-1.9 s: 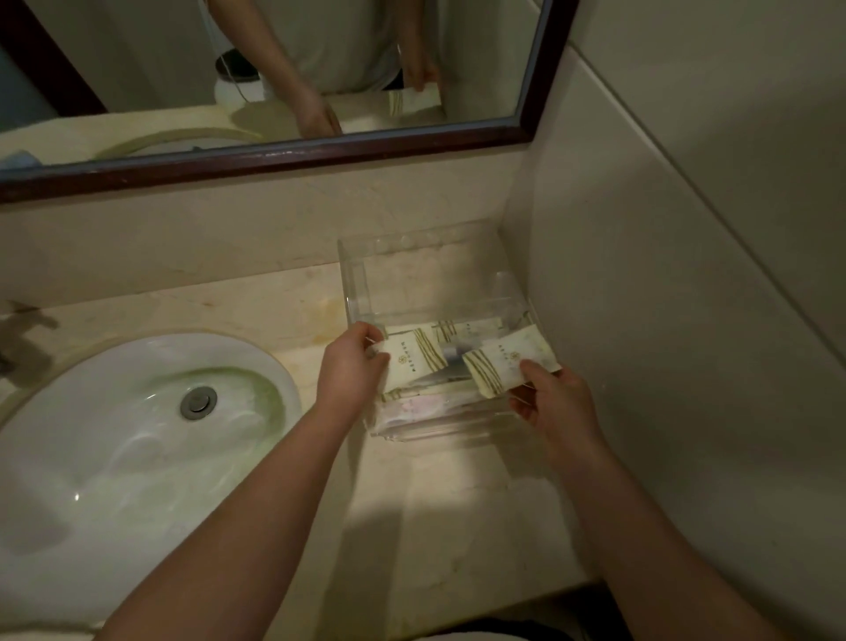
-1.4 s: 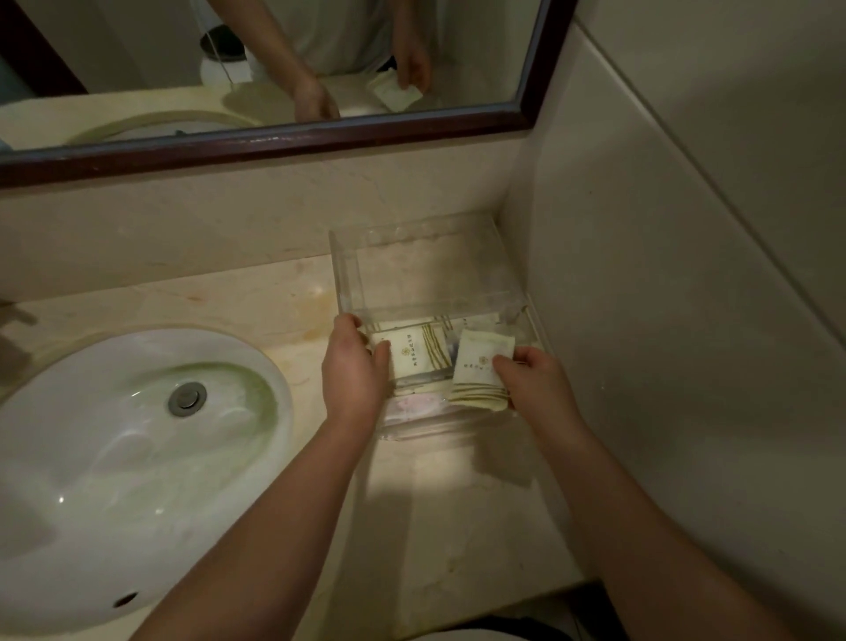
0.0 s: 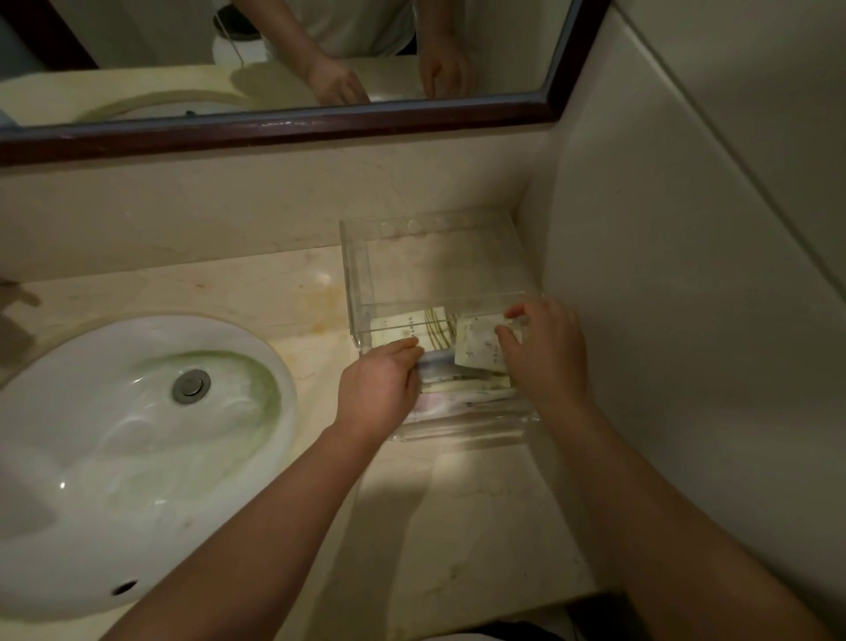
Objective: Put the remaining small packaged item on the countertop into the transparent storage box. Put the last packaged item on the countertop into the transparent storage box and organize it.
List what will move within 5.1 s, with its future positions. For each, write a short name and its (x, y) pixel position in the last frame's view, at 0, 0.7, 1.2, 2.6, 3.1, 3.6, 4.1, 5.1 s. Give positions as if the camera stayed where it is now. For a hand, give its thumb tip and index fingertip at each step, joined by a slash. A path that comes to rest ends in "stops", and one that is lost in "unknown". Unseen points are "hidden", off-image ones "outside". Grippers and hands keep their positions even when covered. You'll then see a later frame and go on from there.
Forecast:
small white striped sachet: (484, 344) (475, 335) (473, 329) hidden hidden hidden hidden (483, 324)
left hand: (410, 369)/(422, 352) (419, 382)/(422, 363) (436, 381)/(422, 352) outside outside outside outside outside
right hand: (502, 329)/(509, 317) (491, 356)/(479, 335) (489, 341)/(484, 329) (70, 470)/(86, 426) outside outside outside outside

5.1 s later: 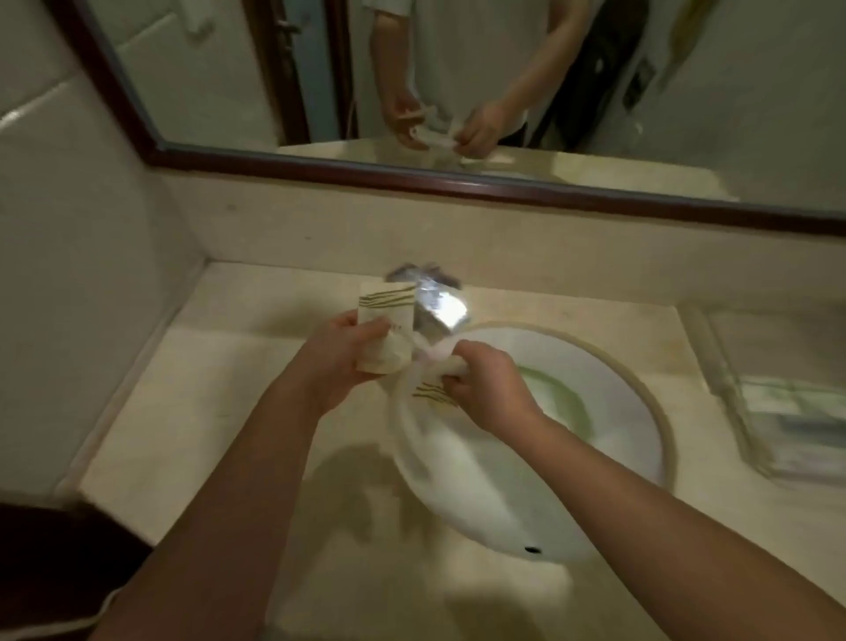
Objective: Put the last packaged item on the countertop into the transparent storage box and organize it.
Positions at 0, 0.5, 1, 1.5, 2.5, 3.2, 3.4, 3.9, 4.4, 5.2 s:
small white striped sachet: (386, 325) (763, 415) outside outside outside outside outside outside outside outside
small white striped sachet: (438, 381) outside outside outside outside outside outside outside outside outside
pink wrapped toothbrush: (426, 354) outside outside outside outside stops
left hand: (390, 325)/(398, 319) (713, 404)/(706, 390) (829, 419)/(820, 420) (798, 415)/(804, 414) (794, 409)/(795, 417) (810, 419)/(814, 413) (798, 403)/(805, 405) (802, 414)/(793, 397) (815, 416)/(820, 400) (803, 430)/(802, 406)
right hand: (449, 380)/(453, 374) outside outside outside outside outside outside outside outside outside

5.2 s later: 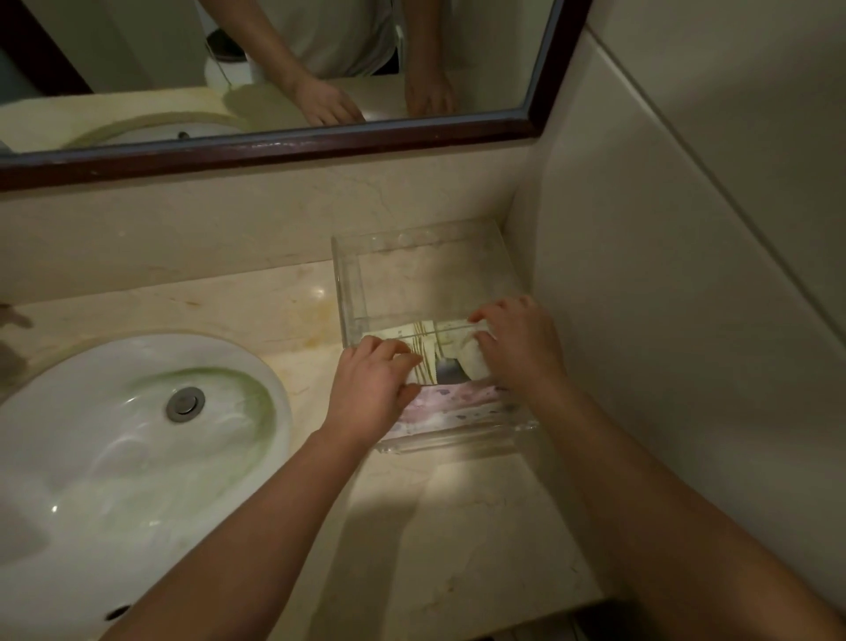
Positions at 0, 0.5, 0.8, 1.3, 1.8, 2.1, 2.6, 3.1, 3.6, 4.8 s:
small white striped sachet: (414, 352) (420, 345) (422, 343) (407, 339) (387, 357) stops
small white striped sachet: (467, 349) (471, 343) (466, 335) (457, 334) (440, 252) stops
transparent storage box drawer: (447, 389) (447, 389) (447, 389) (447, 389) (447, 389) (447, 385) (440, 351) (434, 326) (433, 316) (430, 312)
left hand: (414, 389)/(417, 360) (410, 381)/(415, 360) (405, 371)/(409, 355) (396, 367)/(403, 359) (352, 390)/(329, 381) (375, 412)/(379, 431) (388, 392)/(382, 388) (387, 386)/(370, 362) (389, 372)/(339, 332) (379, 352)/(352, 335)
right hand: (480, 332)/(473, 321) (485, 373)/(477, 350) (470, 357)/(462, 347) (460, 359)/(456, 351) (527, 373)/(544, 360) (497, 389)/(529, 373) (487, 355)/(524, 345) (469, 328)/(522, 324) (478, 339)/(525, 312) (459, 331)/(528, 307)

